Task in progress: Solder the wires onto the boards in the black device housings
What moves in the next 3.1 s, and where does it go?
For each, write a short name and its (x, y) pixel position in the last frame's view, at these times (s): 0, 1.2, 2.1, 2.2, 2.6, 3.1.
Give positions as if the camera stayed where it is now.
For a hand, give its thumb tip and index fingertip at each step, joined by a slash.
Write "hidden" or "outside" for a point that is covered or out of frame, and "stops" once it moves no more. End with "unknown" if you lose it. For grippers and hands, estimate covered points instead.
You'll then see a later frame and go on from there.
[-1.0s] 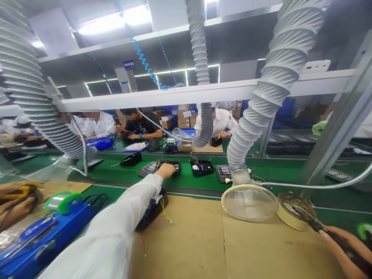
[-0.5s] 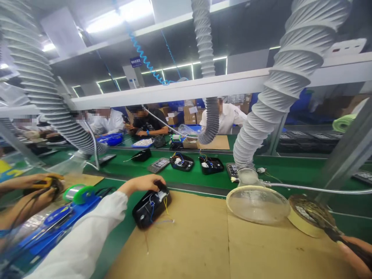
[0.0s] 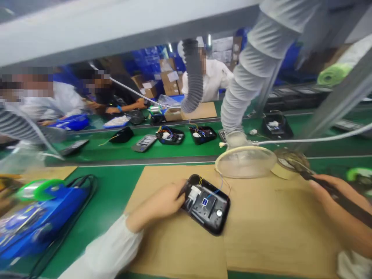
black device housing with wires: (206, 205) (224, 221) stops
black soldering iron: (334, 193) (351, 215) (348, 210) (350, 210) (353, 212) (371, 256)
left hand: (185, 196)/(191, 192) (242, 194)/(233, 192) (223, 204)/(217, 207) (234, 206)/(228, 208) (211, 196)/(212, 202) (209, 201)/(208, 206)
right hand: (314, 185)/(314, 178) (311, 185)/(308, 179) (313, 185)/(310, 178) (311, 185)/(310, 177) (311, 184)/(311, 178) (336, 236)/(337, 222)

